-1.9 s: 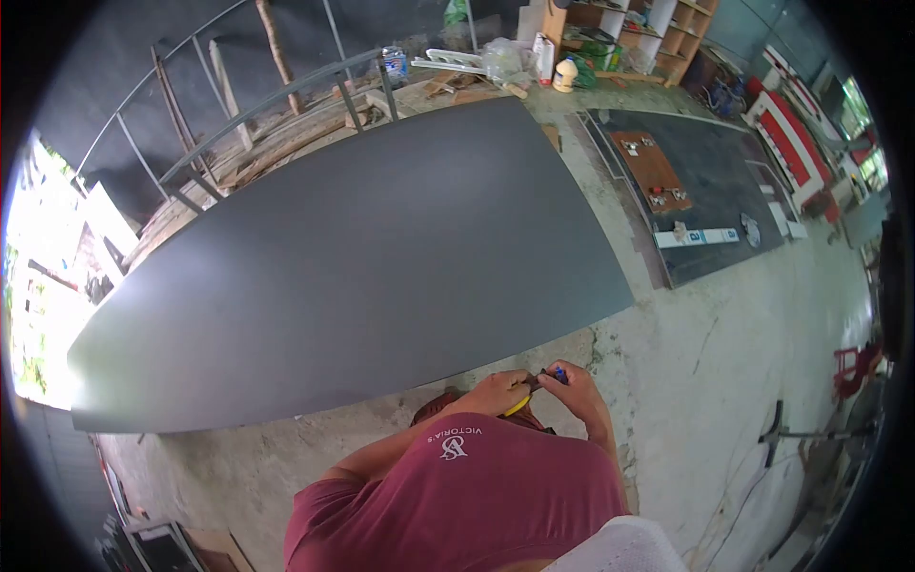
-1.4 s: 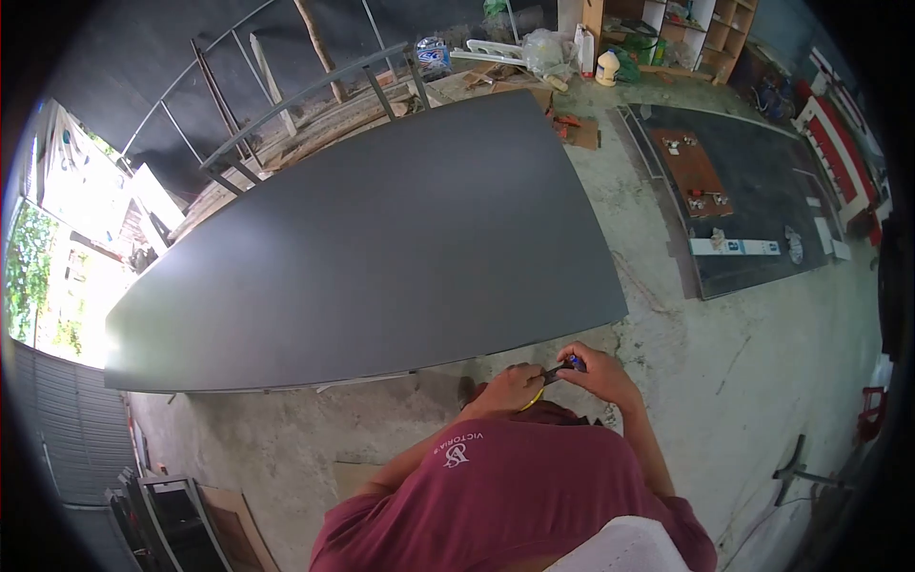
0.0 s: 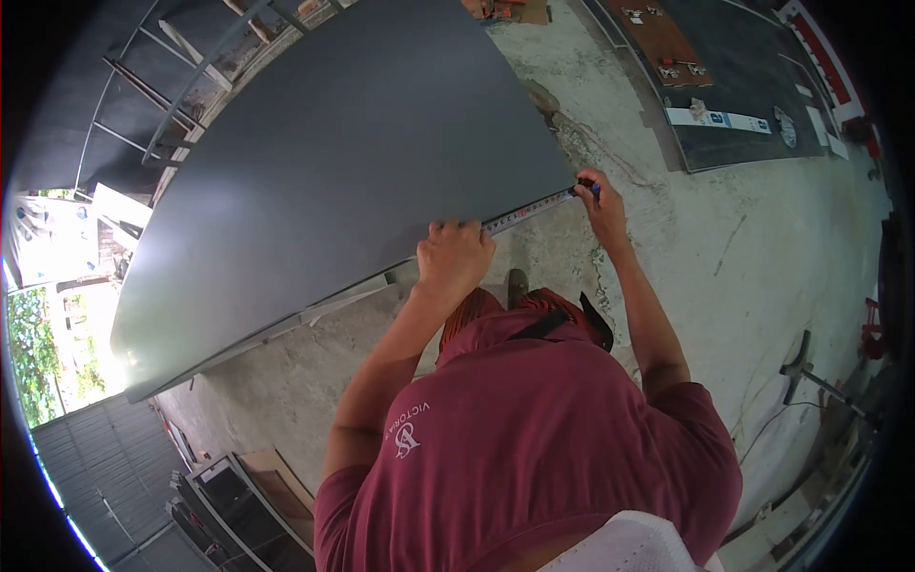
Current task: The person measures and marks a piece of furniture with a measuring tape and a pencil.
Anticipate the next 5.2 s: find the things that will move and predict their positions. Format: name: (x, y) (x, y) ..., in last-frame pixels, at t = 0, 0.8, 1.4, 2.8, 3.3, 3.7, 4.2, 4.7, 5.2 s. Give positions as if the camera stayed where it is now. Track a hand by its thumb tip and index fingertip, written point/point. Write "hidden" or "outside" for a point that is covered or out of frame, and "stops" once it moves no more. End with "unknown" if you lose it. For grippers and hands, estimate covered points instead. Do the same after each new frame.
yellow and black tape measure: (486, 232) (426, 265) (311, 329) hidden (309, 297) (317, 292) (285, 308) (247, 321) (254, 331)
white marking pen with blue cap: (595, 189) (587, 185) (581, 181) (548, 218) (563, 196) (548, 210) (525, 248) (521, 231) (540, 214)
left hand: (481, 237)/(470, 236) (435, 267)/(424, 261) (318, 331)/(316, 328) unknown
right hand: (576, 186)/(582, 174) (572, 189)/(581, 173) (566, 188)/(575, 171) (536, 213)/(550, 207) (550, 187)/(569, 177) (558, 193)/(570, 184) (551, 195)/(564, 181) (545, 201)/(559, 189) (557, 194)/(547, 204)

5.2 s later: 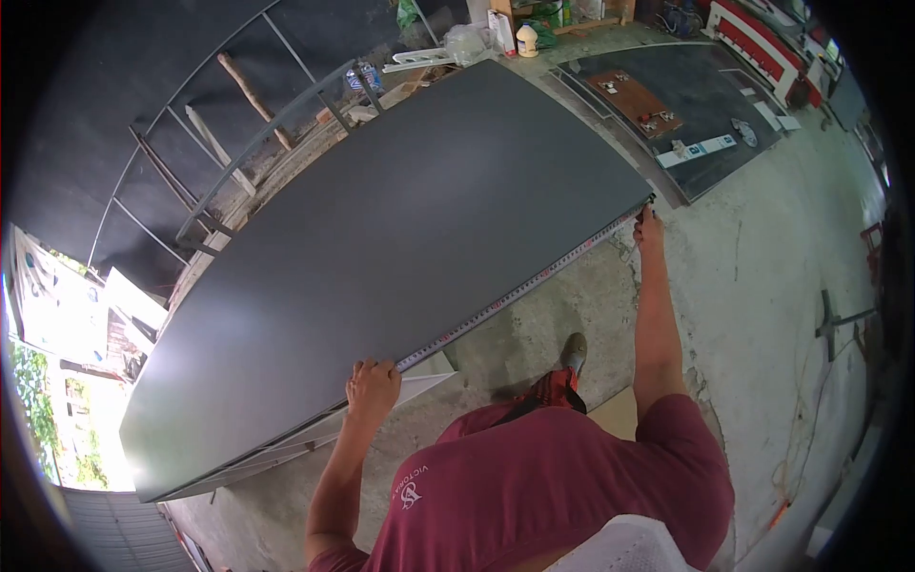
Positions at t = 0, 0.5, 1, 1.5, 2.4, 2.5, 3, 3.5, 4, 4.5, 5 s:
yellow and black tape measure: (397, 368) (388, 392) (310, 430) (314, 425) (312, 430) (311, 435) (304, 436) (326, 438) (329, 456) (373, 468) (432, 464)
white marking pen with blue cap: (639, 220) (632, 240) hidden hidden (514, 351) (493, 366) (385, 434) (435, 416) (432, 437) (454, 480) (571, 417)
left hand: (393, 370)/(389, 372) (390, 391)/(386, 387) (309, 436)/(309, 432) (314, 433)/(313, 427) (307, 434)/(306, 431) (306, 438)/(306, 437) (299, 438)/(301, 435) (303, 446)/(304, 444) (310, 465)/(312, 463) (369, 467)/(370, 465) (448, 457)/(442, 458)
right hand: (648, 201)/(642, 211) (645, 201)/(640, 214) (643, 198)/(633, 204) (640, 209)/(635, 207) (521, 303)/(519, 312) (453, 357)/(453, 361) (379, 395)/(380, 397) (449, 383)/(435, 398) (447, 409)/(428, 417) (452, 457)/(448, 462) (582, 400)/(574, 393)

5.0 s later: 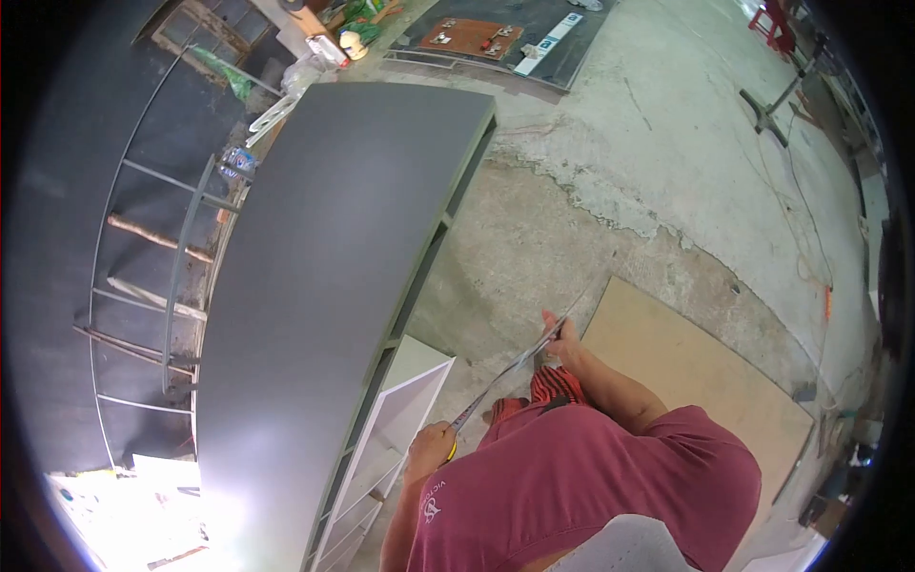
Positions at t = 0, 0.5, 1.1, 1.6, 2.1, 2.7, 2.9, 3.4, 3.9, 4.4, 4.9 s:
yellow and black tape measure: (450, 445) (521, 368) (615, 450) (620, 542) outside outside outside outside outside outside outside
white marking pen with blue cap: (555, 335) (680, 306) (653, 492) outside outside outside outside outside outside outside outside
left hand: (451, 430)/(449, 434) (523, 356)/(514, 361) (632, 455)/(622, 451) (625, 522)/(616, 516) outside outside outside outside outside outside outside
right hand: (556, 314)/(544, 312) (712, 292)/(704, 282) (664, 486)/(655, 474) outside outside outside outside outside outside outside outside

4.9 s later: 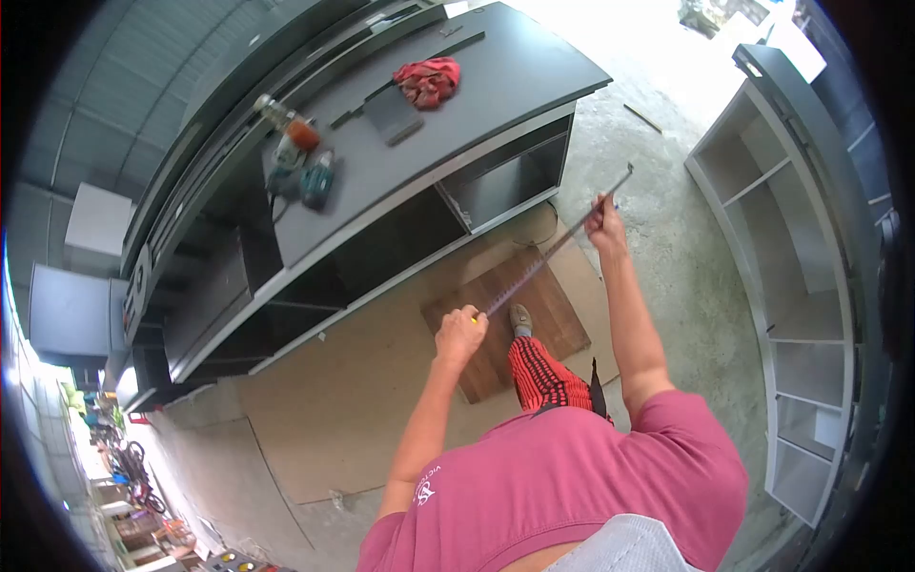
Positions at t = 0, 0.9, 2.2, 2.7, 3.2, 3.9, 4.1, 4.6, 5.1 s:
yellow and black tape measure: (476, 319) (451, 227) (312, 295) (290, 253) (295, 278) (301, 279) (310, 290) (363, 395) (313, 478)
white marking pen with blue cap: (600, 217) (596, 120) (591, 129) (581, 129) (595, 134) (586, 126) (582, 123) (573, 115) (346, 186)
left hand: (484, 316)/(475, 316) (456, 217)/(450, 221) (304, 295)/(305, 294) (290, 271)/(290, 270) (284, 276)/(283, 275) (288, 276)/(288, 274) (294, 292)/(293, 290) (372, 402)/(373, 401) (333, 478)/(332, 477)
right hand: (610, 191)/(599, 195) (608, 93)/(599, 100) (603, 94)/(598, 99) (601, 91)/(596, 101) (612, 100)/(605, 104) (608, 98)/(603, 100) (614, 112)/(616, 111) (550, 51)/(555, 42) (312, 51)/(309, 59)

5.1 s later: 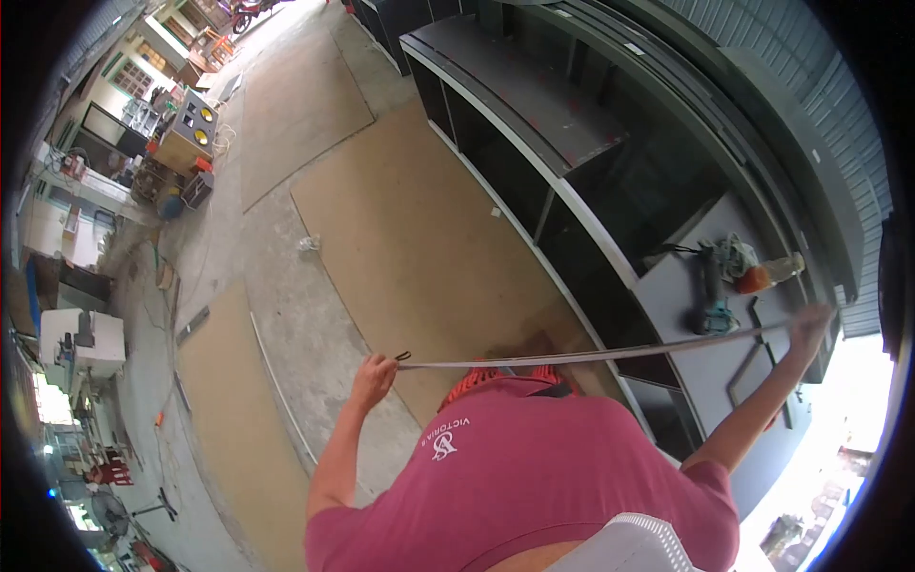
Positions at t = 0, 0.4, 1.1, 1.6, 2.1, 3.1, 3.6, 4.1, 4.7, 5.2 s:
yellow and black tape measure: (396, 366) (328, 319) (293, 101) (352, 43) (397, 37) (415, 31) (415, 33) (410, 34) (399, 28) (400, 31)
white marking pen with blue cap: (713, 360) (647, 180) (532, 194) (516, 174) (514, 184) (401, 47) stops
left hand: (395, 370)/(395, 366) (327, 353)/(327, 349) (270, 133)/(271, 133) (348, 53)/(348, 53) (396, 33)/(398, 35) (417, 32)/(419, 37) (416, 31)/(418, 36) (415, 33)/(418, 38) (406, 32)/(408, 34) (408, 40)/(410, 42)
right hand: (825, 311)/(819, 302) (677, 149)/(667, 150) (558, 169)/(550, 175) (553, 163)/(544, 165) (550, 178)/(541, 178) (411, 38)/(420, 34) (411, 40)/(420, 34) stops

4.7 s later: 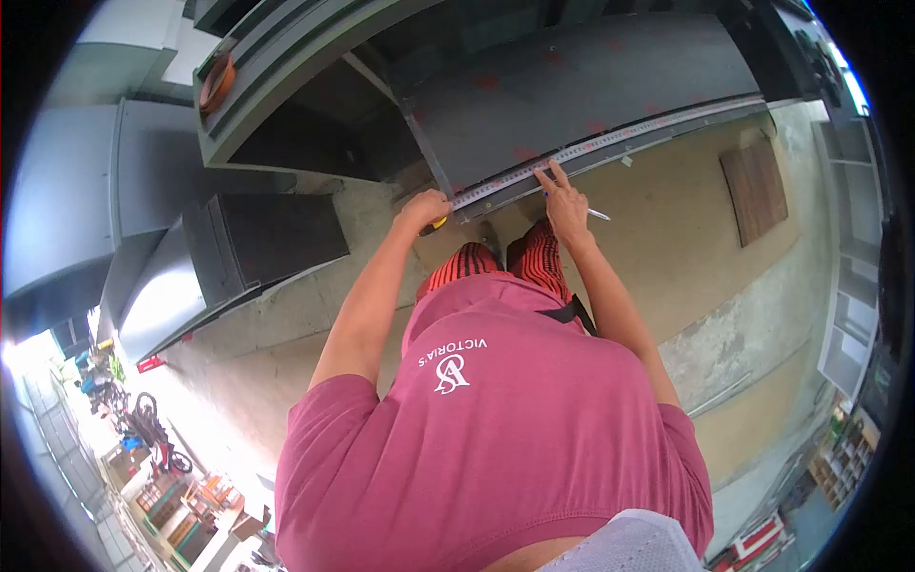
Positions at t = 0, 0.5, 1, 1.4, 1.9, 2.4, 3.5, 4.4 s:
yellow and black tape measure: (436, 222) (432, 222) (433, 223) (424, 221) (463, 222) (495, 247) (392, 387) (313, 408)
white marking pen with blue cap: (596, 214) (596, 214) (601, 231) (650, 222) (687, 162) (699, 136) (439, 101) (310, 188)
left hand: (451, 206)/(442, 206) (447, 209)/(437, 209) (445, 206)/(438, 208) (443, 205)/(438, 206) (452, 228)/(446, 229) (496, 246)/(490, 250) (417, 371)/(416, 369) (349, 402)/(348, 400)
right hand: (555, 193)/(540, 172) (555, 197)/(541, 174) (560, 200)/(557, 178) (646, 217)/(642, 210) (713, 130)/(701, 130) (711, 104)/(704, 103) (397, 34)/(393, 37) (274, 148)/(278, 152)

